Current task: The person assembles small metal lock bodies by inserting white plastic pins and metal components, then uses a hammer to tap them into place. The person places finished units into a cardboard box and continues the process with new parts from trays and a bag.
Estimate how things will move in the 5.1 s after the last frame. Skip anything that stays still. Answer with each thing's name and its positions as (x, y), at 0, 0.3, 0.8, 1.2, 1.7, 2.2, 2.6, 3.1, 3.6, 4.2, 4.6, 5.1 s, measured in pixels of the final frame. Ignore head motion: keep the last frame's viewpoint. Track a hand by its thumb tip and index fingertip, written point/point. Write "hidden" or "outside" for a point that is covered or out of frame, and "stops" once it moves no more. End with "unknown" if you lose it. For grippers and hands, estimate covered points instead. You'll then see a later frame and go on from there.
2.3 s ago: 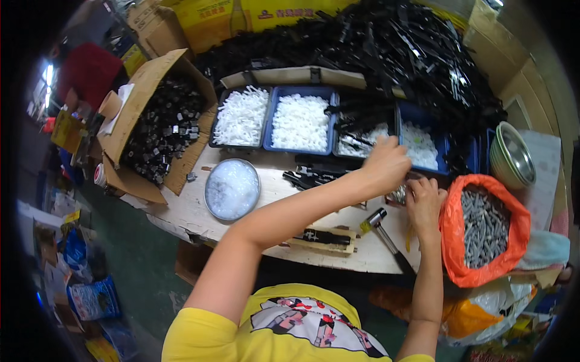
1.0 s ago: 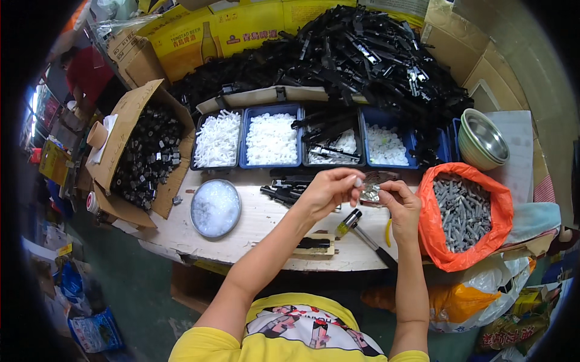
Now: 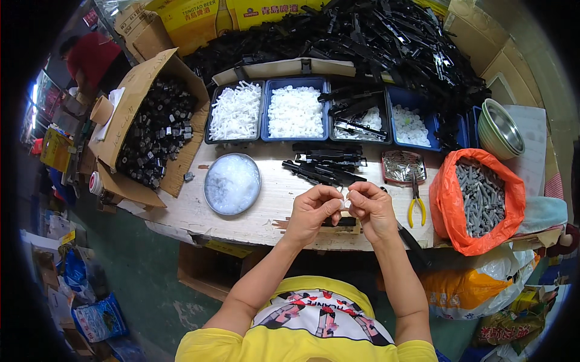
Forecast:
small white plastic piece: (345, 204) (342, 203) (339, 207) (332, 216) hidden hidden hidden hidden hidden hidden hidden hidden
white plastic pin: hidden hidden hidden hidden hidden hidden hidden hidden hidden (237, 107) (217, 152) (219, 181)
left hand: (337, 203)/(339, 197) (338, 211)/(339, 204) (328, 217)/(334, 208) (323, 221)/(327, 209) (321, 225)/(320, 223) (320, 226)/(319, 223) (326, 225)/(326, 218) (298, 184)/(296, 171) (247, 105)/(241, 103) (234, 102)/(237, 98) (212, 157)/(211, 150) (211, 180)/(213, 178)
right hand: (352, 193)/(351, 188) (346, 199)/(344, 195) (346, 215)/(344, 208) (342, 223)/(342, 219) (335, 225)/(334, 223) (333, 225)/(334, 223) (422, 194)/(423, 187) (471, 209)/(478, 196) (468, 198)/(474, 190) (468, 200)/(468, 194) (475, 190)/(475, 188) (484, 188)/(488, 179)

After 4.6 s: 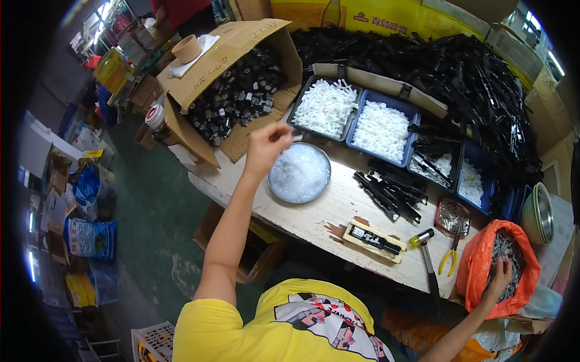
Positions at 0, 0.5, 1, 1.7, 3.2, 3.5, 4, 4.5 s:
white plastic pin: (295, 138) (281, 164) (272, 156) (367, 223) (376, 241) stops
gray plastic sleeve: hidden hidden (477, 251) (388, 232) (389, 248) stops
left hand: (289, 140)/(290, 133) (274, 160)/(278, 159) (276, 159)/(276, 154) (361, 228)/(364, 221) (371, 246)/(377, 232) (370, 246)/(373, 239) stops
right hand: (499, 260)/(500, 258) (508, 261)/(515, 254) (472, 253)/(475, 247) (382, 242)/(393, 236) (394, 254)/(395, 252) (394, 253)/(396, 252) (393, 251)/(397, 252) (395, 241)/(399, 239)

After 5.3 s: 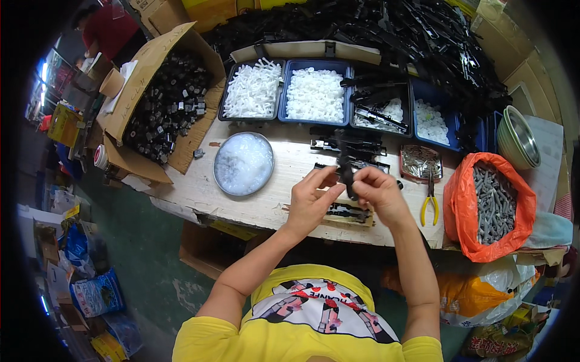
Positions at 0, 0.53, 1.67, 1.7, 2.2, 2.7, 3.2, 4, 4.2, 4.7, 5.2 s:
yellow-tipped hammer: (422, 237) (422, 237) (392, 223) (390, 226) (375, 233) (384, 229) (356, 211) (398, 207) (401, 207) (401, 212) (401, 212)
yellow-handled pliers: (430, 196) (430, 196) (430, 196) (430, 196) (430, 196) (430, 196) (430, 196) (430, 196) (430, 196) (422, 205) (346, 227)
black lock body: (344, 212) (344, 212) (344, 212) (344, 212) (344, 212) (344, 212) (344, 212) (344, 212) (354, 212) (315, 205) (309, 215)
black lock cover: (344, 166) (346, 208) (348, 209) (348, 209) (346, 210) (347, 209) (332, 206) (348, 210) (353, 211) (316, 201) (312, 212)
left hand: (341, 188)/(339, 168) (323, 214)/(334, 197) (315, 218)/(341, 207) (315, 218)/(341, 206) (319, 223)/(339, 208) (313, 212)/(340, 197) (315, 212)/(324, 185) (334, 219)/(341, 192) (339, 216)/(351, 198) (325, 198)/(329, 184) (324, 216)/(327, 202)
right hand: (354, 184)/(355, 181) (390, 201)/(386, 197) (395, 227)/(395, 212) (393, 231)/(393, 215) (371, 234)/(373, 220) (378, 227)/(382, 208) (354, 205)/(355, 194) (392, 203)/(394, 191) (403, 209)/(407, 197) (414, 206)/(421, 208) (347, 236)/(353, 228)

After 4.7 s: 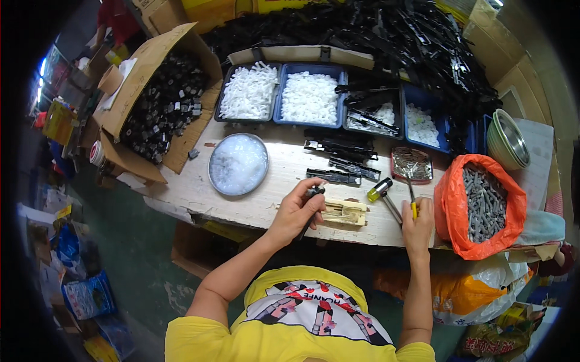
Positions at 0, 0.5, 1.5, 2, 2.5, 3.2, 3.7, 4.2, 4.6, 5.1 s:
yellow-handled pliers: (413, 205) (341, 225) (376, 215) (421, 194) stops
black lock body: (310, 204) (294, 214) (223, 246) hidden hidden hidden hidden hidden hidden hidden
black lock cover: (310, 201) (306, 211) (234, 245) hidden hidden hidden hidden hidden hidden hidden
black lock body: hidden hidden hidden hidden hidden (366, 114) (321, 219) (310, 216) (305, 210) (322, 210)
small square metal latch head: (193, 154) (193, 154) (193, 154) (193, 153) (190, 177) (265, 202) (294, 210) (293, 205) (289, 203) (314, 202)
left hand: (319, 197)/(322, 185) (317, 215)/(321, 201) (243, 247)/(241, 237) (199, 155)/(193, 147) (185, 175)/(190, 168) (267, 208)/(272, 193) (293, 214)/(297, 203) (291, 207)/(296, 198) (283, 205)/(285, 197) (315, 206)/(318, 197)
right hand: (405, 206)/(413, 208) (341, 235)/(346, 227) (378, 218)/(382, 215) (418, 198)/(426, 199) (373, 104)/(368, 95) (389, 135)/(386, 120) (349, 224)/(342, 210) (320, 225)/(316, 200) (334, 215)/(332, 197) (343, 217)/(343, 204)

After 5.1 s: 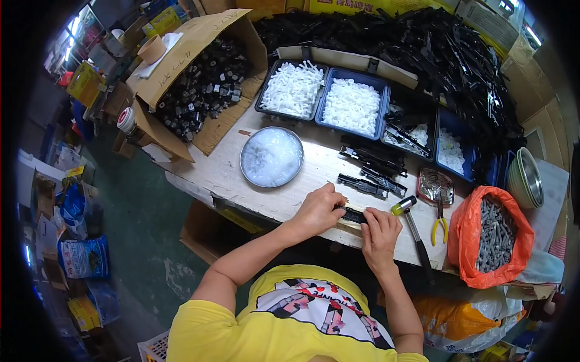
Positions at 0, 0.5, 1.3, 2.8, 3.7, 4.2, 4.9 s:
white plastic block: hidden hidden hidden (372, 193) (364, 201) (360, 200) (347, 204)
left hand: (340, 211)/(344, 203) (340, 211)/(339, 208) (356, 149)/(351, 145) (366, 194)/(373, 187) (361, 206)/(364, 196) (354, 203)/(360, 193) (346, 208)/(349, 196)
right hand: (365, 226)/(367, 213) (364, 225)/(366, 212) (424, 188)/(426, 181) (377, 193)/(380, 190) (371, 198)/(374, 195) (368, 202)/(370, 197) (359, 210)/(362, 208)

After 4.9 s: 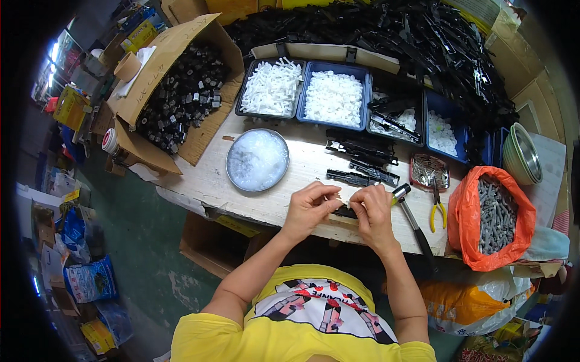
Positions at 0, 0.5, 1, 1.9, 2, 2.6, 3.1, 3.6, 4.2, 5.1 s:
small white plastic piece: hidden hidden hidden hidden hidden (373, 190) (365, 193) (344, 209) hidden hidden
left hand: (338, 204)/(340, 191) (332, 207)/(337, 198) (337, 211)/(336, 202) (386, 123)/(388, 121) (390, 123)/(392, 121) (370, 192)/(375, 188) (356, 190)/(360, 186) (336, 204)/(340, 194) (346, 214)/(347, 203) (431, 136)/(433, 135)
right hand: (352, 204)/(355, 202) (348, 209)/(345, 205) (366, 201)/(363, 193) (428, 171)/(429, 168) (432, 169)/(432, 167) (383, 182)/(383, 182) (370, 191)/(369, 185) (357, 214)/(358, 211) (404, 197)/(406, 191) (420, 174)/(423, 170)

